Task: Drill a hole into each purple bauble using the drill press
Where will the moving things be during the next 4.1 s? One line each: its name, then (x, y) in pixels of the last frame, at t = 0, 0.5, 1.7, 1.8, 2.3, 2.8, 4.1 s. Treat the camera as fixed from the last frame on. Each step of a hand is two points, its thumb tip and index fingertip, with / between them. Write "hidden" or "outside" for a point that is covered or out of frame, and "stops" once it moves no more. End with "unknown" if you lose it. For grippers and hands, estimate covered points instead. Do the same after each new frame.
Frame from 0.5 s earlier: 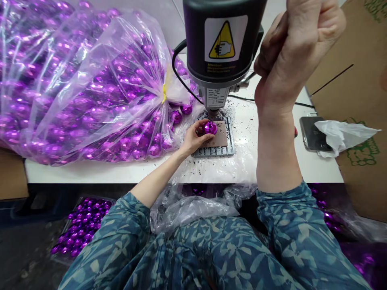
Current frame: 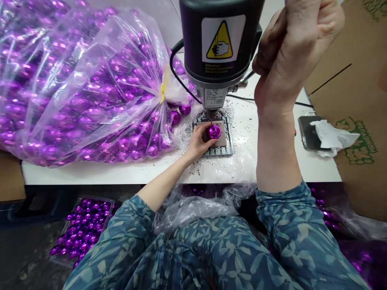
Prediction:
drill press feed lever: (253, 74) (253, 73) (246, 91) (247, 91) (249, 77) hidden (250, 77)
shiny purple bauble: (214, 132) (211, 130) (211, 130) (212, 130) (203, 147) hidden hidden
shiny purple bauble: (175, 118) (175, 118) (175, 118) (175, 118) (175, 118) (174, 117) (203, 128)
left hand: (218, 139)/(212, 125) (215, 137)/(209, 124) (216, 137)/(210, 124) (216, 137)/(210, 124) (211, 155)/(205, 143) (182, 132)/(190, 128) (208, 133)/(203, 121)

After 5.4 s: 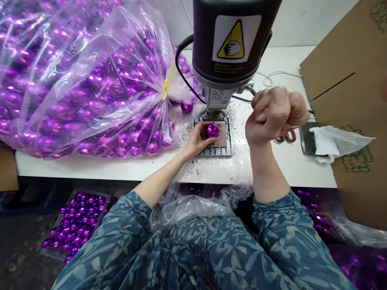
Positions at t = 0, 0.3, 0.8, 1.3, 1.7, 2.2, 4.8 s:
drill press feed lever: (253, 91) (252, 93) (256, 81) (256, 79) (257, 78) (257, 78) hidden
shiny purple bauble: (187, 106) (187, 106) (187, 106) (187, 106) (190, 104) (182, 120) hidden
left hand: (218, 139)/(210, 125) (218, 139)/(210, 125) (214, 138)/(205, 126) (187, 132)/(189, 136) (191, 110)/(193, 101) (173, 108)/(188, 116) (214, 167)/(214, 169)
right hand: (284, 86)/(267, 120) (269, 105)/(261, 126) outside/(292, 47) outside/(295, 46) outside/(292, 52) outside/(293, 53) (263, 19)/(239, 68)

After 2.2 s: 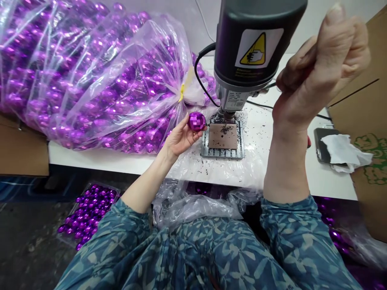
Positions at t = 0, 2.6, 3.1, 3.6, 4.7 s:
drill press feed lever: (274, 84) hidden (248, 88) (248, 86) (248, 89)
shiny purple bauble: hidden hidden hidden (205, 108) (213, 125)
left hand: (188, 110)/(201, 118) (225, 167)/(225, 170) (202, 113)/(207, 102) (203, 117)/(205, 105) (212, 123)/(211, 119)
right hand: (339, 10)/(312, 61) (284, 33)/(256, 74) (291, 39)/(269, 76) (277, 45)/(266, 79) (287, 31)/(272, 72)

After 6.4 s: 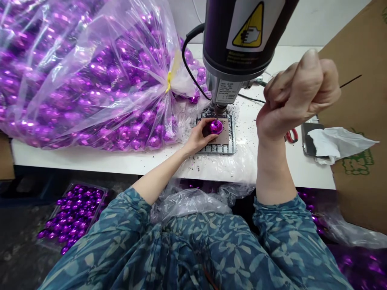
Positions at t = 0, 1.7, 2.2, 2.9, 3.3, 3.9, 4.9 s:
drill press feed lever: (262, 83) hidden (268, 73) (268, 75) stops
shiny purple bauble: (216, 126) (192, 192) hidden hidden hidden hidden hidden
shiny purple bauble: (194, 97) (194, 97) (192, 98) (190, 118) (205, 122) (214, 125) (216, 127)
left hand: (218, 136)/(214, 120) (195, 197)/(197, 185) (191, 110)/(195, 106) (190, 116)/(188, 109) (207, 124)/(203, 115) (216, 133)/(211, 117) (219, 134)/(214, 120)

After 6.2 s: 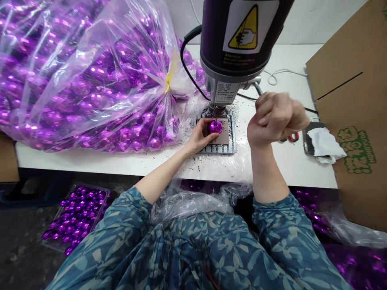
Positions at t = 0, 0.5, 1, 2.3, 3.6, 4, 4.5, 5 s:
drill press feed lever: (259, 90) (265, 74) (266, 74) (266, 76) (257, 89) (262, 83) (265, 74) (265, 74)
shiny purple bauble: (216, 127) (201, 178) hidden hidden hidden hidden hidden hidden
shiny purple bauble: hidden hidden hidden (213, 126) (215, 128) (216, 127) (196, 189) hidden
left hand: (220, 134)/(213, 122) (211, 184)/(204, 175) (181, 125)/(190, 123) (215, 132)/(210, 120) (217, 136)/(213, 121) (217, 135)/(213, 121) (205, 190)/(198, 182) (174, 132)/(184, 128)
right hand: (289, 91)/(273, 120) outside/(299, 6) outside/(304, 32) (351, 1)/(304, 26) (282, 97)/(270, 122) (306, 52)/(280, 94) outside outside/(301, 28)

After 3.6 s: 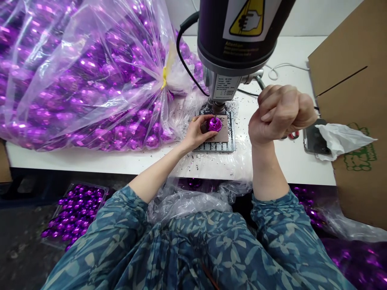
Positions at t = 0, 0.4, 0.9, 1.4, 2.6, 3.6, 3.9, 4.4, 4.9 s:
drill press feed lever: (261, 83) (266, 76) (269, 66) (269, 66) (271, 67) (271, 69) (268, 73) (263, 79) (260, 84)
shiny purple bauble: (215, 125) (215, 123) (195, 187) hidden hidden hidden hidden hidden hidden
shiny purple bauble: hidden hidden hidden hidden (186, 106) (214, 125) stops
left hand: (216, 133)/(213, 117) (217, 132)/(212, 118) (204, 189)/(197, 180) (172, 129)/(183, 125) (184, 104)/(185, 100) (216, 132)/(213, 117) stops
right hand: (289, 92)/(273, 119) (318, 39)/(286, 89) outside outside/(313, 11) unknown

